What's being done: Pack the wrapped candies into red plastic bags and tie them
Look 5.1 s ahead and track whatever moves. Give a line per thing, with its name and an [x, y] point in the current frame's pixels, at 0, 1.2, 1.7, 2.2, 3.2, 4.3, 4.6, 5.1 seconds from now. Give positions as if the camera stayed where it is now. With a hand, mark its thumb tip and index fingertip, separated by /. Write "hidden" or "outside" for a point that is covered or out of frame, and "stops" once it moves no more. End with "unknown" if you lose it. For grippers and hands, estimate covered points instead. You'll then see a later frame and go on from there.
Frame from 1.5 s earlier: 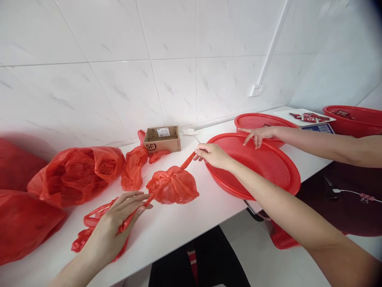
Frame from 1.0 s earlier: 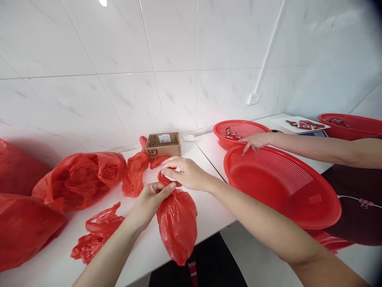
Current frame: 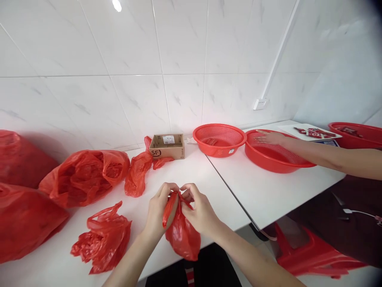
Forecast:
red plastic bag: [104, 239] [104, 239] [104, 239] [127, 223] [189, 187] [187, 201] [190, 202] [189, 208]
right hand: [183, 200]/[180, 190] [181, 208]/[182, 213] [174, 219]/[176, 224] [186, 214]/[186, 219] [199, 185]/[189, 197] [226, 179]/[226, 187] [232, 190]/[230, 181] [189, 214]/[185, 212]

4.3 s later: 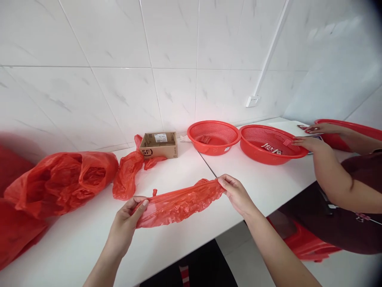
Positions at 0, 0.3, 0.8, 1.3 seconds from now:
left hand: [148, 201]/[147, 204] [142, 199]/[138, 194] [166, 220]/[163, 202] [134, 206]/[136, 202]
right hand: [220, 178]/[220, 186] [226, 189]/[223, 180] [183, 215]/[178, 214] [206, 194]/[202, 183]

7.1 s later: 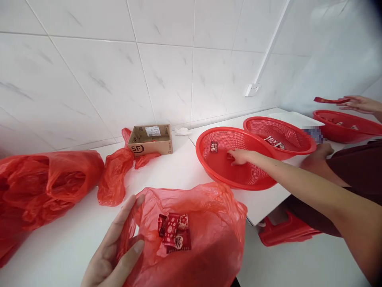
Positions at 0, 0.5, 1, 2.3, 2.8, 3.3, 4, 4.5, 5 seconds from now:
red plastic bag: [185, 235] [186, 237] [187, 239] [159, 263] outside [137, 259] [141, 276] [156, 232] [156, 214]
right hand: [231, 163]/[228, 153] [213, 145]/[220, 142] [214, 156]/[215, 149] [232, 196]/[225, 189] [223, 171]/[217, 158] [189, 175]/[181, 163] [148, 209]/[141, 196] [143, 196]/[126, 192] [174, 156]/[181, 167]

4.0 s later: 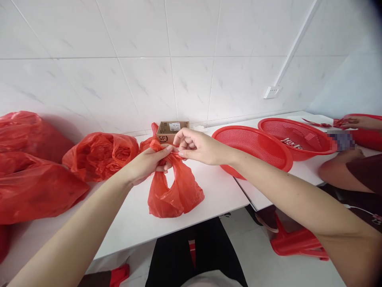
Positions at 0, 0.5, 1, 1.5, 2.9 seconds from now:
red plastic bag: [175, 190] [181, 179] [180, 173] [189, 192] [180, 191]
left hand: [175, 148]/[174, 161] [162, 159]/[175, 154] [165, 188]/[170, 191] [184, 163]/[178, 175] [172, 170]/[177, 168]
right hand: [181, 156]/[177, 149] [175, 156]/[165, 153] [193, 140]/[198, 149] [172, 153]/[172, 159] [181, 167]/[178, 170]

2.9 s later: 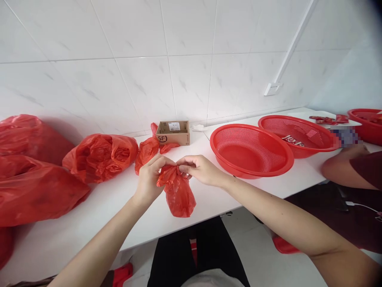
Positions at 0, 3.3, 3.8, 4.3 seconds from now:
larger red plastic basket: [298, 136] hidden [200, 154] [231, 181]

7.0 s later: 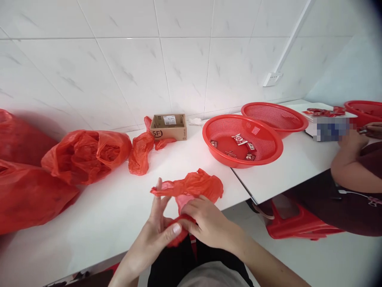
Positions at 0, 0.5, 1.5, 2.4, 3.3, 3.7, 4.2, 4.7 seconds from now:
red plastic bag: [191, 195] [188, 194] [195, 200] [198, 197] [193, 191] [198, 189] [196, 190] [196, 191]
red rectangular wrapped candy: [230, 153] [230, 153] [230, 153] [231, 151] [192, 200] stops
red and white wrapped candy: [238, 139] [238, 139] [238, 139] [238, 139] [238, 139] [238, 139] [238, 139] [247, 145]
left hand: [177, 218]/[155, 181] [156, 210]/[147, 205] [172, 200]/[175, 197] [165, 192]/[162, 183] [173, 188]/[167, 177] [172, 194]/[162, 177] [171, 197]/[156, 183] [168, 200]/[151, 185]
right hand: [182, 221]/[185, 224] [207, 193]/[207, 187] [196, 195]/[193, 194] [227, 156]/[225, 149] [201, 186]/[196, 176] [228, 144]/[227, 136] [248, 161]/[244, 158] [250, 164]/[242, 154]

